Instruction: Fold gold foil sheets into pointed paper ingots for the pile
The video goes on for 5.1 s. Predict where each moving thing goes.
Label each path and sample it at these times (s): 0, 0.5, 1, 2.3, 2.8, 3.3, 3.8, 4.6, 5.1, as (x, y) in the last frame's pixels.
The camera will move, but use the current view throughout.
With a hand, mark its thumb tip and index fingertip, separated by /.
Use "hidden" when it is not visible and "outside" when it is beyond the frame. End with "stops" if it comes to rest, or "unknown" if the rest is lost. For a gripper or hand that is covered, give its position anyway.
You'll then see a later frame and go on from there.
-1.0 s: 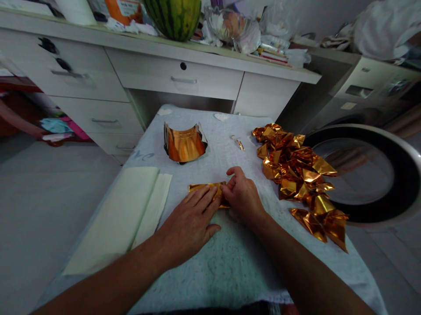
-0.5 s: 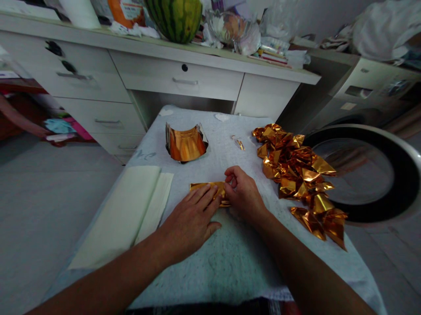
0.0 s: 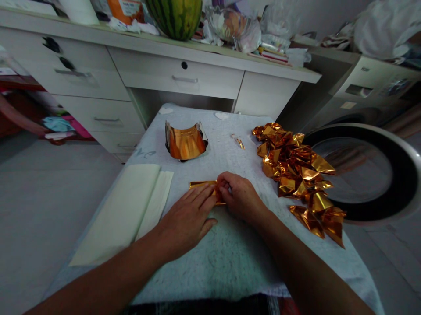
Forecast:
gold foil sheet: (210, 193) (208, 194) (208, 194) (211, 193) (212, 193) (211, 194) (211, 194) (213, 191) (216, 182)
left hand: (214, 219)/(219, 196) (207, 217)/(207, 213) (189, 220)/(200, 214) (196, 208)/(199, 217) (202, 194)/(208, 180) (202, 197)/(206, 175) (203, 190)/(204, 170) (209, 181)/(208, 184) (202, 180)/(194, 163)
right hand: (223, 189)/(217, 186) (218, 194)/(216, 193) (203, 204)/(213, 190) (229, 182)/(223, 178) (220, 189)/(220, 182) (221, 190)/(218, 182) (224, 187)/(218, 179) (220, 180)/(222, 184) (228, 177)/(232, 166)

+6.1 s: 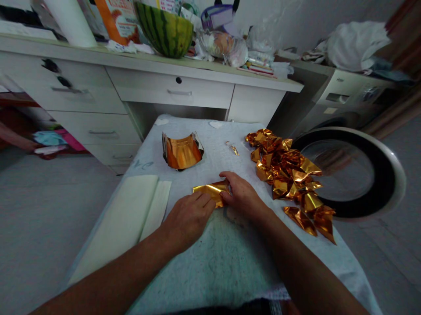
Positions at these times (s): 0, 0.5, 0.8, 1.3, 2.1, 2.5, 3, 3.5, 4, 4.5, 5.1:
left hand: (208, 208)/(210, 213) (209, 206)/(210, 209) (202, 204)/(203, 209) (199, 201)/(197, 208) (198, 200)/(195, 206) (199, 199)/(194, 205) (199, 198)/(194, 205) (198, 198)/(194, 203) (197, 198)/(193, 203) (203, 201)/(210, 197) (205, 207)/(213, 203)
right hand: (225, 192)/(219, 177) (225, 203)/(223, 205) (224, 202)/(224, 204) (225, 196)/(225, 198) (225, 194)/(227, 197) (224, 194)/(227, 198) (224, 194)/(228, 198) (224, 193)/(229, 199) (224, 193)/(228, 198) (225, 193)/(233, 196) (225, 193)/(219, 194)

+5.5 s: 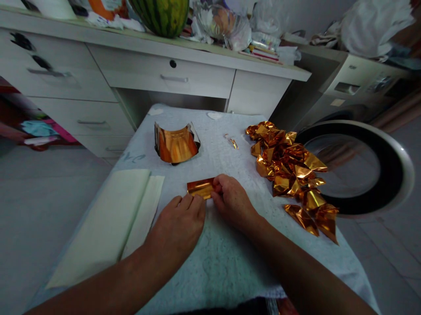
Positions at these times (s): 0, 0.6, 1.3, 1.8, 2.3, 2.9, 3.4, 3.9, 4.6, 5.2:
left hand: (192, 212)/(198, 211) (188, 216)/(196, 212) (187, 215)/(193, 216) (188, 215)/(194, 217) (180, 214)/(190, 213) (191, 213)/(202, 206) (189, 216)/(201, 209) (194, 210)/(200, 209) (195, 202)/(198, 202) (195, 201)/(198, 196)
right hand: (215, 193)/(214, 191) (204, 196)/(208, 181) (223, 191)/(228, 168) (222, 187)/(230, 167) (205, 193)/(215, 164) (204, 193)/(215, 163) (230, 187)/(234, 162) (218, 188)/(217, 175) (220, 189)/(219, 184) (219, 196)/(217, 182)

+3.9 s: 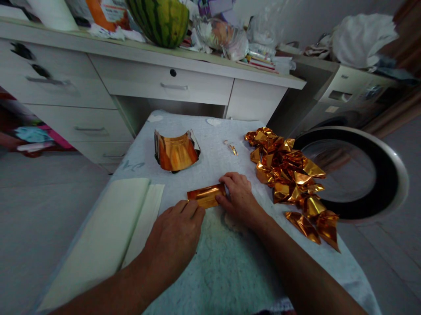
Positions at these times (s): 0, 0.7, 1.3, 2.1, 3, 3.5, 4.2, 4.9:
gold foil sheet: (207, 197) (208, 198) (209, 202) (207, 206) (207, 201) (206, 192) (202, 180) (213, 201)
left hand: (195, 219)/(200, 218) (196, 211)/(198, 211) (195, 210)/(199, 205) (200, 193)/(201, 190) (193, 186)/(193, 176) (209, 211)/(216, 199) (200, 193)/(201, 184) (196, 193)/(188, 176)
right hand: (218, 196)/(218, 182) (220, 196)/(219, 192) (220, 204)/(217, 189) (224, 195)/(225, 196) (225, 195)/(222, 187) (220, 192)/(221, 189) (214, 213)/(204, 193) (225, 187)/(229, 189)

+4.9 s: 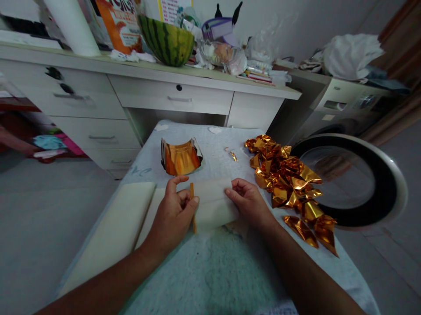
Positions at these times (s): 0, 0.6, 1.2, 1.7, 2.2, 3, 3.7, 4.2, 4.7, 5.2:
left hand: (198, 196)/(190, 181) (199, 206)/(205, 205) (199, 218)/(217, 210) (206, 218)/(218, 211) (205, 221)/(211, 223) (206, 225)/(206, 228) (201, 213)/(208, 194) (201, 210)/(205, 192) (202, 211)/(199, 199) (201, 210)/(197, 200)
right hand: (224, 190)/(229, 193) (226, 196)/(226, 185) (227, 199)/(227, 191) (228, 229)/(224, 212) (230, 229)/(223, 216) (231, 223)/(224, 215) (219, 202)/(221, 206) (215, 205)/(219, 207) stops

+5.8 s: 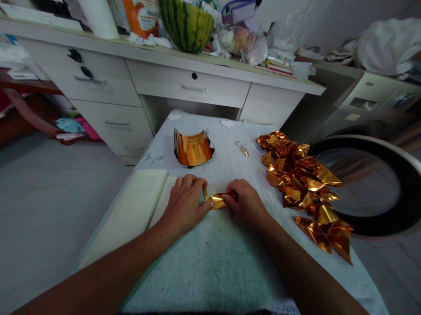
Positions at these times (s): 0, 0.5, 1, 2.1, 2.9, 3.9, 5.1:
left hand: (210, 200)/(206, 188) (210, 201)/(208, 190) (210, 200)/(206, 187) (209, 200)/(207, 188) (208, 201)/(207, 191) (209, 222)/(223, 209) (218, 232)/(219, 210)
right hand: (224, 196)/(228, 198) (224, 196)/(228, 199) (224, 195)/(228, 198) (224, 195)/(227, 198) (223, 196)/(228, 199) (236, 192)/(235, 185) (229, 196)/(225, 199)

